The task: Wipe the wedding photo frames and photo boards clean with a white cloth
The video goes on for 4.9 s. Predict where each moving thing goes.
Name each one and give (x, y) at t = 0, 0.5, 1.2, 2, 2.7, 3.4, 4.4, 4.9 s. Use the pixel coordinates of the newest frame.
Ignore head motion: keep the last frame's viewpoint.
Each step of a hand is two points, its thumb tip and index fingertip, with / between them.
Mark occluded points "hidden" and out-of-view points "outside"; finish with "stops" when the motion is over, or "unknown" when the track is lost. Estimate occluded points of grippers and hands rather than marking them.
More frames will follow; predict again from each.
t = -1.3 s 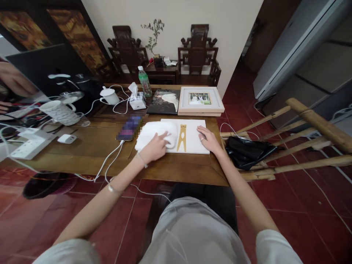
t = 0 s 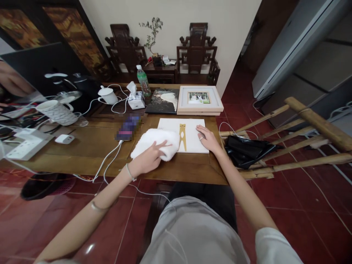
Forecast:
white folded cloth: (157, 144) (173, 127) (177, 123) (178, 125) (177, 148) (191, 120) (157, 146) (159, 120)
left hand: (158, 157)/(167, 159) (180, 139)/(186, 139) (185, 131)/(190, 131) (187, 137)/(193, 135) (188, 162)/(192, 162) (201, 124)/(201, 127) (162, 159)/(170, 160) (165, 130)/(170, 130)

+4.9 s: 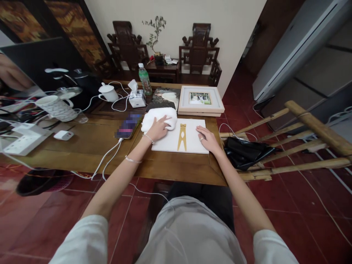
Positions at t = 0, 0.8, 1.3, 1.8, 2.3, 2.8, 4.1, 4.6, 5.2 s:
white folded cloth: (159, 120) (159, 128) (158, 135) (159, 132) (162, 143) (168, 125) (176, 145) (187, 138) (177, 125)
left hand: (165, 130)/(171, 129) (162, 137)/(169, 138) (163, 147)/(171, 148) (165, 141)/(171, 140) (167, 155)/(176, 156) (176, 136)/(182, 135) (181, 158)/(187, 159) (194, 153)/(198, 154) (186, 132)/(190, 133)
right hand: (199, 135)/(194, 130) (199, 135)/(193, 131) (198, 136)/(194, 131) (194, 137)/(193, 132) (194, 137)/(192, 132) (193, 137)/(194, 128) (198, 135)/(195, 127) (205, 127)/(201, 123) (198, 136)/(194, 130)

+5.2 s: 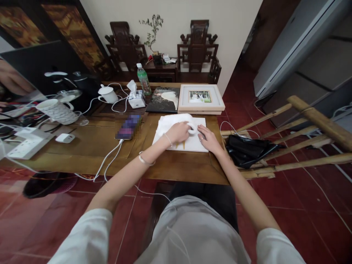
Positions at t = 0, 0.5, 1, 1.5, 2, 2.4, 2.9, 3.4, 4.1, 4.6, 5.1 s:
white folded cloth: (177, 125) (188, 118) (159, 125) (159, 132) (159, 138) (159, 134) (158, 129) (165, 126) (174, 144) (175, 119) (176, 143)
left hand: (187, 131)/(190, 131) (198, 122)/(198, 124) (164, 135)/(169, 135) (162, 143)/(168, 145) (160, 153)/(167, 156) (161, 145)/(168, 146) (162, 142)/(168, 143) (168, 136)/(176, 136) (178, 161)/(185, 162) (183, 127)/(189, 127) (183, 158)/(189, 158)

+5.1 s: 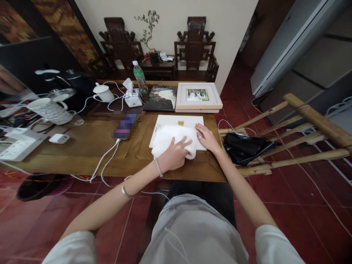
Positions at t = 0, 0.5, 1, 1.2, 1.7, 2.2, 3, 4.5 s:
white folded cloth: (174, 142) (177, 120) (174, 142) (176, 132) (184, 144) (175, 124) (163, 118) (154, 145)
left hand: (181, 156)/(187, 157) (186, 128)/(191, 127) (183, 155)/(188, 154) (185, 141)/(190, 140) (196, 159)/(198, 158) (186, 130)/(190, 130) (170, 123)/(175, 124) (153, 160)/(164, 165)
right hand: (197, 133)/(192, 127) (197, 133)/(192, 127) (195, 133)/(192, 126) (199, 128)/(195, 122) (202, 126)/(196, 121) (197, 133)/(192, 127) stops

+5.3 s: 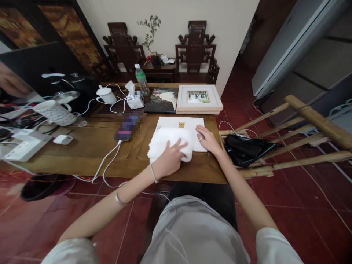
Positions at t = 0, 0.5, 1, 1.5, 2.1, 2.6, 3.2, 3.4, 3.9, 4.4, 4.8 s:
white folded cloth: (171, 144) (179, 121) (176, 138) (176, 126) (175, 126) (175, 147) (185, 132) (187, 146) (178, 121) (166, 124) (156, 126)
left hand: (176, 159)/(184, 160) (179, 129)/(183, 131) (177, 152)/(183, 150) (180, 140)/(186, 138) (181, 136)/(188, 133) (185, 161)/(187, 158) (191, 144)/(198, 144) (194, 159)/(200, 159) (188, 126)/(192, 126) unknown
right hand: (198, 135)/(193, 129) (198, 135)/(193, 128) (198, 135)/(193, 129) (198, 135)/(193, 129) (198, 135)/(193, 128) (198, 134)/(193, 129) (202, 129)/(198, 122) (203, 127)/(197, 124) (198, 135)/(194, 128) stops

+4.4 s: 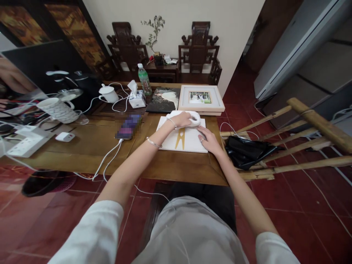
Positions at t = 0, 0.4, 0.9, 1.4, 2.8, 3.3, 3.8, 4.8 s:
white folded cloth: (167, 124) (157, 126) (159, 128) (157, 141) (177, 124) (177, 137) (187, 134) (196, 121)
right hand: (199, 136)/(195, 129) (199, 136)/(195, 129) (199, 136)/(194, 129) (199, 136)/(194, 130) (199, 135)/(194, 130) (199, 136)/(194, 129) (203, 129)/(200, 122) (200, 136)/(195, 131)

